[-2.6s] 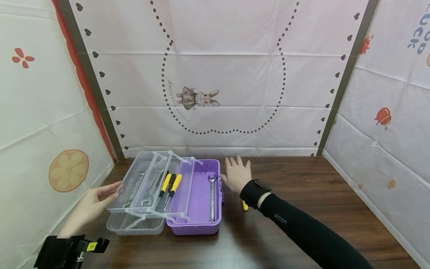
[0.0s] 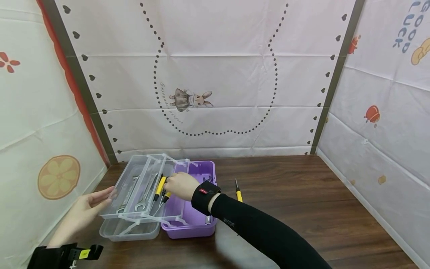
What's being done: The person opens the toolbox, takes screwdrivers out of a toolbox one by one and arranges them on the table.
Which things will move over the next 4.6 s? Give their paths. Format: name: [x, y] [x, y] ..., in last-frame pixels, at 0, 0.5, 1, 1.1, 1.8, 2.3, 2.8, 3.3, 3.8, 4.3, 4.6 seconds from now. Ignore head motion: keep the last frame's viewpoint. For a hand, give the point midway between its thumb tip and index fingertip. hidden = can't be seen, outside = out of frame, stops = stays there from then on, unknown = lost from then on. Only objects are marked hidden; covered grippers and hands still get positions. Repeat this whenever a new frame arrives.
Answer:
yellow-handled screwdriver: [168, 194] [179, 185] [197, 173] [199, 172] [221, 166] [238, 173] [246, 187] [248, 195] stops
right hand: [166, 188] [176, 176] [194, 168] [197, 169] [216, 168] [231, 177] [238, 189] [238, 198] [237, 199] [237, 199] [240, 192]

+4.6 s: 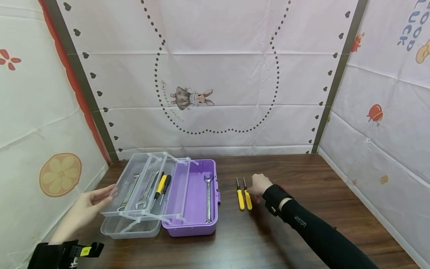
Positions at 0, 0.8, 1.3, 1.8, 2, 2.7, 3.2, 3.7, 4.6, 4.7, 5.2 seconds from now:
black-handled screwdriver: [165, 187] [165, 187] [165, 187] [165, 187] [165, 187] [165, 187] [165, 187] [164, 191] [168, 191] [172, 188] [184, 177]
right hand: [241, 191] [234, 169] [222, 167] [201, 169] [192, 171] [167, 181] [159, 188] [163, 185] [165, 184] [167, 181] [180, 174]

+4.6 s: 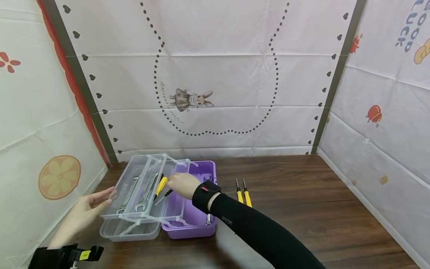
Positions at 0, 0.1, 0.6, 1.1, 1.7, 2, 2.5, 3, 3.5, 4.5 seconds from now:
black-handled screwdriver: [168, 193] [171, 190] [184, 179] [205, 171] [229, 171] [238, 174] [250, 184] [260, 193] [260, 194] hidden
right hand: [165, 186] [167, 183] [179, 175] [198, 173] [222, 175] [230, 178] [243, 188] [251, 197] [253, 198] [247, 189]

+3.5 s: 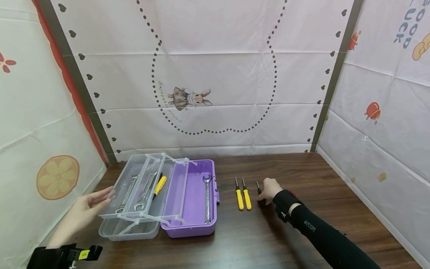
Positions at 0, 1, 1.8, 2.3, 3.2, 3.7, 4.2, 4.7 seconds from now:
left hand: [107, 192] [107, 192] [107, 192] [107, 192] [108, 217] [106, 218] [106, 210] [106, 209]
right hand: [252, 196] [246, 187] [210, 183] [204, 184] [205, 187] [206, 186] stops

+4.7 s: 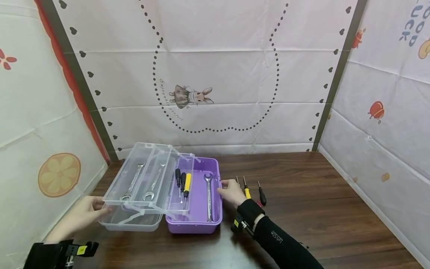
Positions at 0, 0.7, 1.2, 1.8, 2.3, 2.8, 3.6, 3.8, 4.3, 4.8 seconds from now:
black-handled screwdriver: [179, 182] [179, 182] [179, 182] [179, 182] [179, 182] [179, 182] [179, 182] [170, 188] [168, 190] [167, 191]
left hand: [107, 207] [107, 213] [107, 219] [102, 196] [108, 191] stops
right hand: [210, 185] [208, 185] [206, 185] [204, 186] [206, 184] [189, 176] [164, 182] stops

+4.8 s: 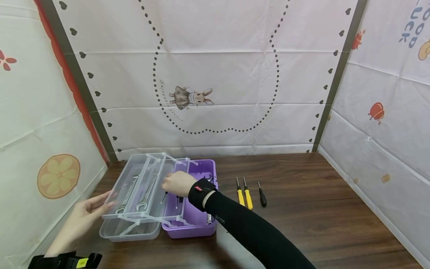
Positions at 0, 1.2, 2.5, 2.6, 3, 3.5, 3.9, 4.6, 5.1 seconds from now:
black-handled screwdriver: [167, 192] [217, 162] [253, 189] [253, 189] [253, 191] [253, 192] [253, 194] [253, 194] hidden
right hand: [162, 185] [209, 164] [245, 190] [244, 190] [244, 191] [244, 191] [245, 178] [225, 163] [205, 170]

